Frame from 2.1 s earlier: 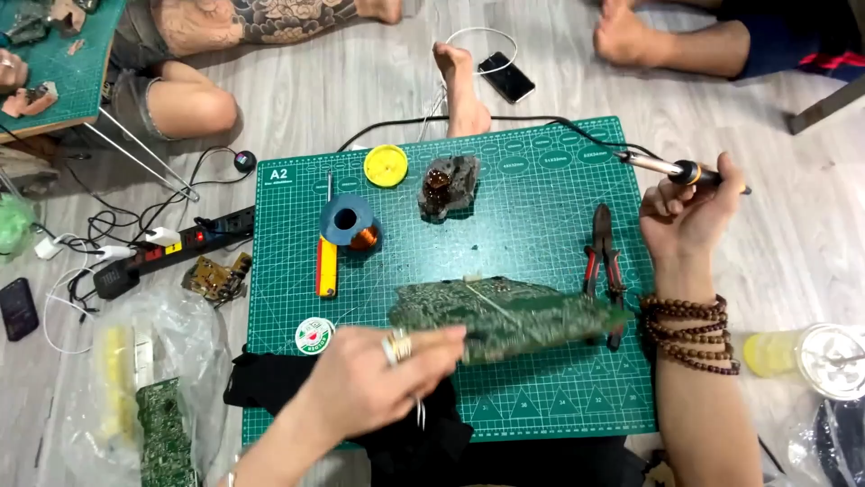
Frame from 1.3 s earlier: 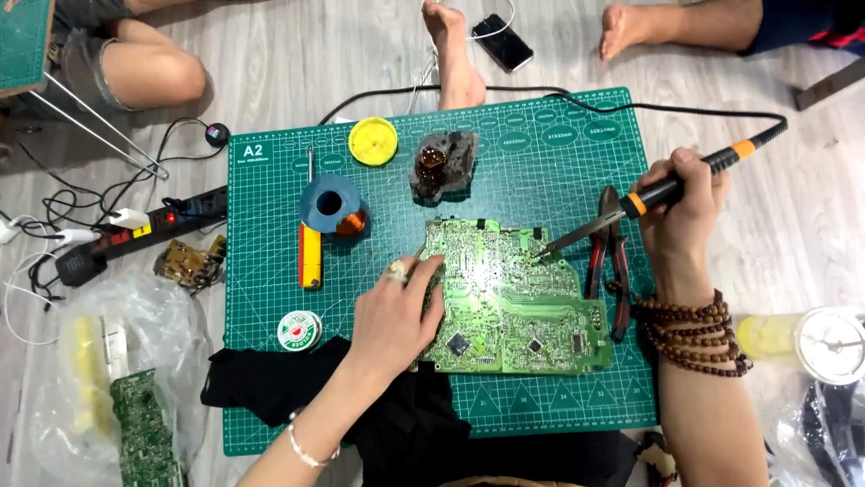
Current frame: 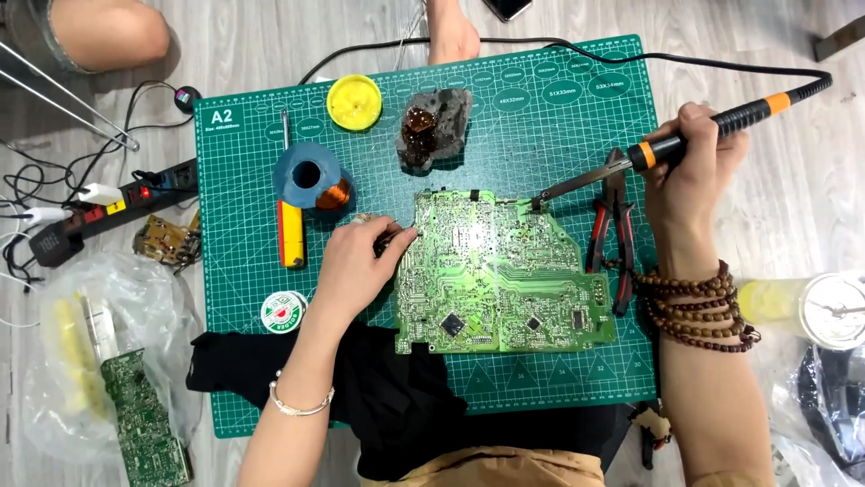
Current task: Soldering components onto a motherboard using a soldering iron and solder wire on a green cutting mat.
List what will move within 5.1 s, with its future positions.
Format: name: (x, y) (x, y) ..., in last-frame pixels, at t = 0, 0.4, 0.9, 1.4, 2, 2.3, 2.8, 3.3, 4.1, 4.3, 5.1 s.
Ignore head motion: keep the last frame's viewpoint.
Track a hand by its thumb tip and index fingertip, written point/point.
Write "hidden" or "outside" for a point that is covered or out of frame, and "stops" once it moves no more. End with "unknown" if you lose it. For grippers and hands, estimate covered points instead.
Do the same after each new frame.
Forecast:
black and orange soldering iron: (660, 150) (650, 150) (639, 144) (639, 144) (642, 159) (618, 174) (606, 193) (592, 189) (595, 179) stops
left hand: (413, 233)/(398, 240) (400, 220)/(385, 221) (398, 238)/(390, 235) (393, 230)/(387, 228) (413, 224)/(386, 235) (413, 236)/(399, 240) (418, 241)/(401, 247) stops
right hand: (691, 112)/(685, 118) (681, 115)/(674, 123) (671, 111)/(660, 120) (672, 114)/(656, 131) (671, 123)/(661, 143) (643, 140)/(636, 150) (622, 155)/(631, 153) (607, 156)/(606, 167) (606, 149)/(601, 164) (613, 146)/(614, 157) (610, 147)/(602, 164)

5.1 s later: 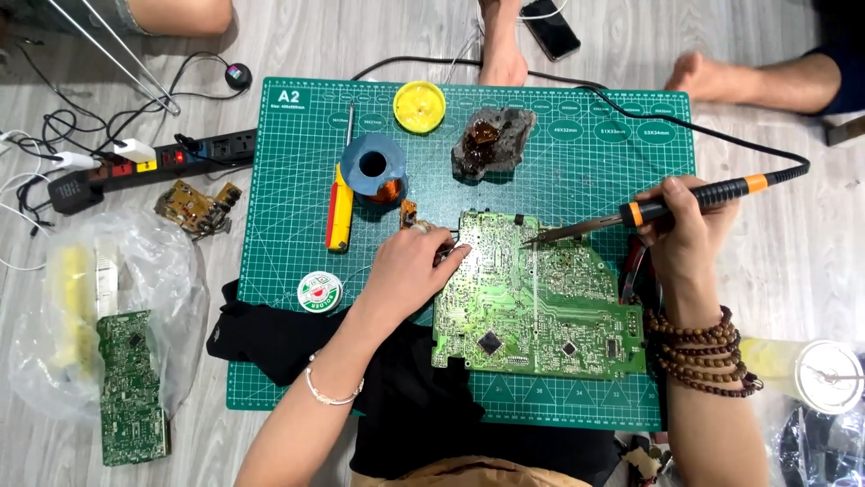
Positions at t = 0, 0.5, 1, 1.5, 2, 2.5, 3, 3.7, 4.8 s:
black and orange soldering iron: (646, 211) (628, 217) stops
right hand: (669, 183)/(659, 198) (645, 188)/(631, 203) stops

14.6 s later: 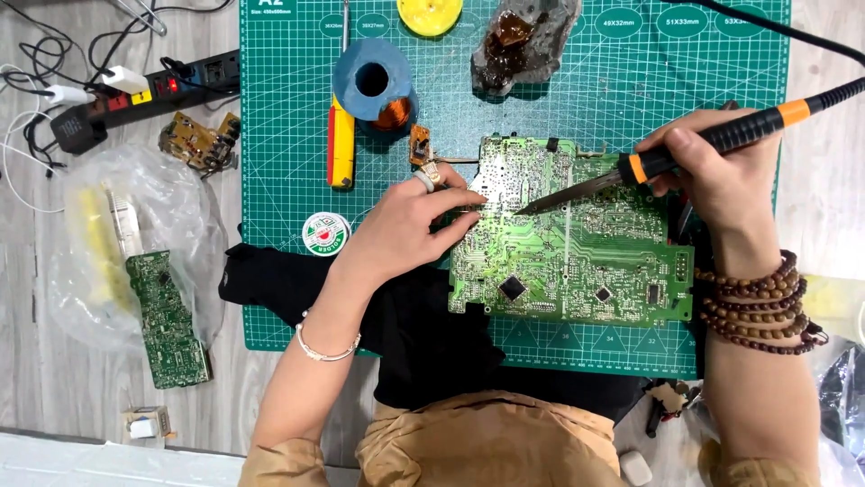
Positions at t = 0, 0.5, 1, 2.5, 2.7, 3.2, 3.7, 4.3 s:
black and orange soldering iron: (655, 161) (648, 161) (648, 160) (647, 161) (646, 160) (646, 158) (658, 188) (635, 202)
right hand: (671, 134)/(656, 138) (660, 136)/(643, 140) (659, 135)/(644, 137) (656, 135)/(641, 141) (655, 134)/(642, 139) (655, 132)/(642, 138) (669, 154)/(653, 164) (638, 175)/(625, 177)

